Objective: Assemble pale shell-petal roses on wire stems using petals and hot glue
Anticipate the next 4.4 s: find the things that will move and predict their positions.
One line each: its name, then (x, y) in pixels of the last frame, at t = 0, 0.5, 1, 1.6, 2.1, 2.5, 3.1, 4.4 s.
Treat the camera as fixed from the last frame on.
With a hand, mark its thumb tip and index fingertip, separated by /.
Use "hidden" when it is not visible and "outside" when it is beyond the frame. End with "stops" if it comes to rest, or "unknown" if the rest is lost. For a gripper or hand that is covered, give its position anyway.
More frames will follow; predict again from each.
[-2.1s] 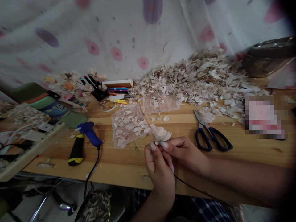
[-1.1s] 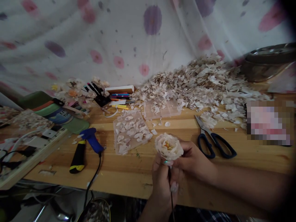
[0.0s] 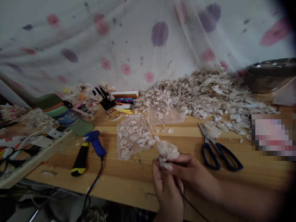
pale shell-petal rose on wire stem: (168, 151) (170, 150) (164, 167) (167, 183) (163, 153) (164, 150) (163, 151) (163, 153)
left hand: (167, 160)/(168, 159) (150, 154)/(146, 148) (169, 183)/(169, 176) (174, 193)/(177, 181) (156, 163)/(160, 165) (160, 168)/(161, 153) (165, 176)/(163, 172) (158, 177)/(161, 178)
right hand: (165, 166)/(163, 170) (168, 161)/(167, 172) (166, 178)/(172, 193) (169, 191)/(183, 205) (164, 164)/(166, 172) (166, 160)/(166, 167) (170, 160)/(168, 168) (169, 162)/(169, 170)

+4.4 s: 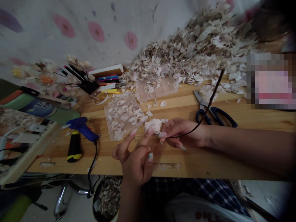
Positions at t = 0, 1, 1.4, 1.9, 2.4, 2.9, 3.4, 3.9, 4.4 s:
pale shell-petal rose on wire stem: (154, 127) (154, 130) (154, 132) (157, 120) (160, 138) (161, 133) (170, 126) (172, 122) (164, 150)
left hand: (150, 152)/(153, 152) (153, 158)/(155, 157) (152, 164)/(155, 161) (129, 164)/(131, 162) (152, 148)/(151, 130) (154, 149)/(149, 129) (152, 141)/(156, 133) (163, 148)/(153, 127) (140, 151)/(138, 152)
right hand: (161, 135)/(162, 143) (163, 140)/(165, 146) (163, 142)/(166, 147) (158, 131)/(162, 137) (160, 142)/(160, 139) (160, 138)/(162, 137) (159, 138)/(162, 134) unknown

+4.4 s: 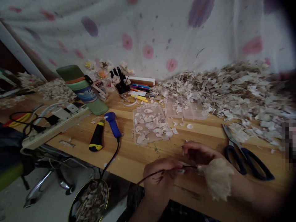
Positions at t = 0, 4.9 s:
right hand: (190, 167)/(181, 149) (140, 120)/(137, 122)

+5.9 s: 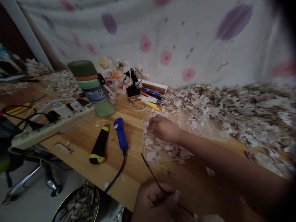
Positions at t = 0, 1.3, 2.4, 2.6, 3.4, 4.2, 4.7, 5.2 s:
pale shell-petal rose on wire stem: hidden (232, 185) (277, 205) (274, 204) (267, 201) (173, 174) (181, 165) (198, 169)
small pale shell petal: (150, 129) outside outside outside hidden (197, 143) hidden hidden
right hand: (153, 132)/(148, 134) outside unknown

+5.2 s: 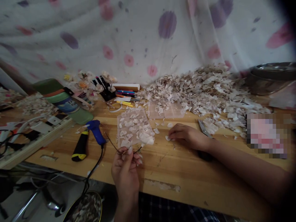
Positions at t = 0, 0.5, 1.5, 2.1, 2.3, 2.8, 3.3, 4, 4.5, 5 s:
pale shell-petal rose on wire stem: (147, 138) (163, 138) (167, 148) (167, 156) (165, 156) (155, 160) (151, 167) (150, 163) (165, 172) (184, 183)
small pale shell petal: (168, 138) (175, 142) (175, 148) (173, 155) (172, 158) (180, 147) (180, 147) (178, 155) (171, 172) (175, 170)
left hand: (134, 151)/(127, 150) (149, 148)/(139, 148) (147, 151)/(142, 148) (160, 157)/(149, 153) (163, 155)/(152, 162) (146, 155)/(148, 151) (141, 160)/(143, 158) (139, 157)/(142, 154) unknown
right hand: (172, 140)/(167, 141) (182, 140)/(180, 140) (178, 148)/(176, 149) (178, 158)/(175, 157) (177, 160)/(173, 160) (186, 151)/(181, 149) (184, 149)/(181, 149) (185, 159)/(180, 158) (192, 183)/(175, 177) (191, 171)/(177, 172)

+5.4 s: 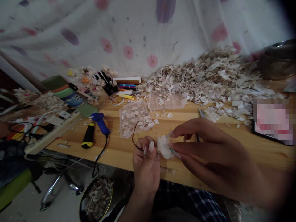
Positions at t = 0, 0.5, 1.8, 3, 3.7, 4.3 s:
pale shell-petal rose on wire stem: (165, 147) (165, 147) (177, 158) (164, 128) (165, 127) (157, 130)
small pale shell petal: (170, 148) (165, 151) (174, 157) (174, 130) (175, 127) (214, 93)
left hand: (154, 144)/(147, 150) (160, 149)/(149, 150) (174, 156)/(157, 152) (159, 136)/(159, 147) (164, 137)/(164, 148) (151, 136)/(146, 132)
right hand: (181, 153)/(171, 154) (178, 158)/(169, 155) (179, 157)/(168, 155) (177, 133)/(176, 131) (177, 131)/(177, 129) (214, 92)/(220, 102)

